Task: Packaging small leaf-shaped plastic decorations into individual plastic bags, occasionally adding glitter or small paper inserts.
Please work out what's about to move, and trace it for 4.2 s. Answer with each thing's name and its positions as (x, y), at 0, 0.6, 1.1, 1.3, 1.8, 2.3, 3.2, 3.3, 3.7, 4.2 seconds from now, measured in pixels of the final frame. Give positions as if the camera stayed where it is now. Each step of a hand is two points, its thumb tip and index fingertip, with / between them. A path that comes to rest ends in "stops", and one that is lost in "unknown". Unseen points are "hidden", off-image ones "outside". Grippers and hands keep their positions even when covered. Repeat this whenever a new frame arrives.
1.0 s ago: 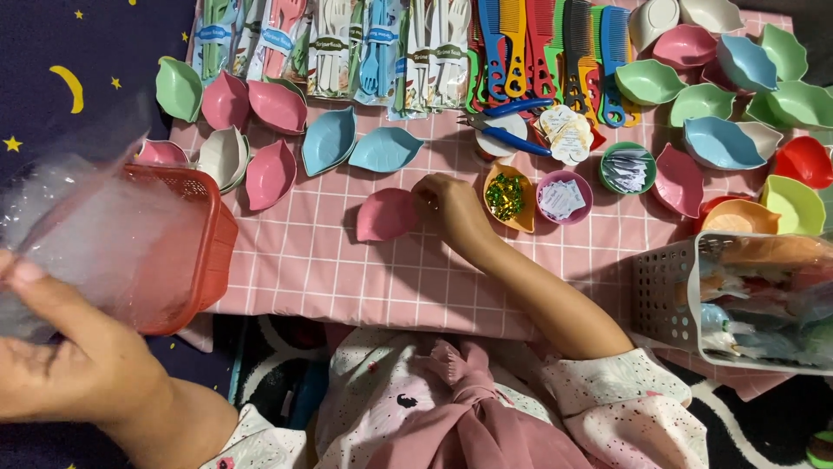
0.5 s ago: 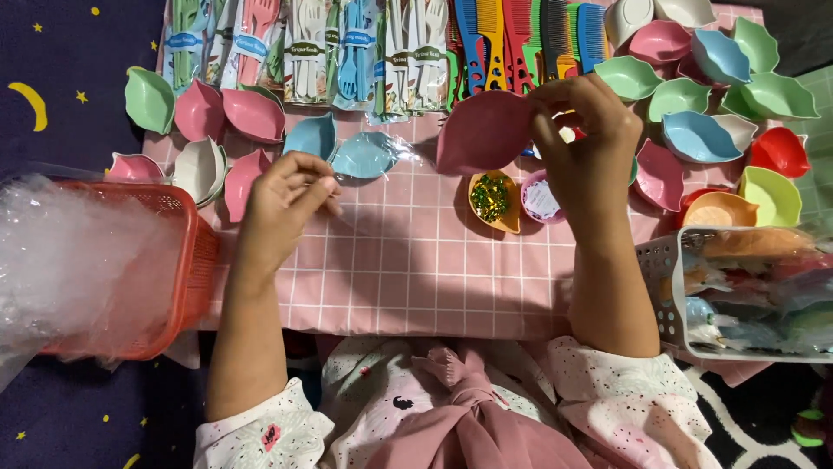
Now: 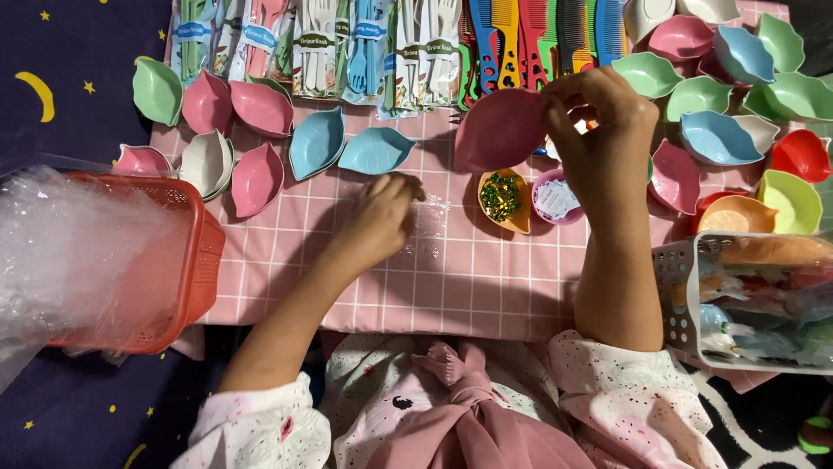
pink leaf-shaped dish: (500, 130) (515, 132) (523, 121) (512, 126) (497, 123) (456, 171) (453, 191) (448, 196) (447, 209) (453, 208)
small clear plastic bag: (423, 228) (414, 237) (428, 208) (424, 200) (423, 197) (433, 210) (441, 212) (440, 209) (440, 212) (450, 205)
left hand: (397, 221)/(414, 198) (391, 226)/(406, 218) (452, 179)/(449, 186) (441, 171)/(444, 174) (437, 172)/(430, 177) (446, 180)/(448, 175) (434, 181)/(449, 180) (444, 171)/(467, 180) (436, 177)/(453, 179) (446, 194)/(463, 184)
right hand: (557, 105)/(544, 102) (570, 102)/(557, 96) (574, 89)/(564, 80) (562, 93)/(550, 85) (542, 94)/(531, 86) (484, 136)/(479, 129) (478, 150)/(472, 146) (473, 149)/(469, 148) (463, 164)/(459, 161) (611, 115)/(606, 110)

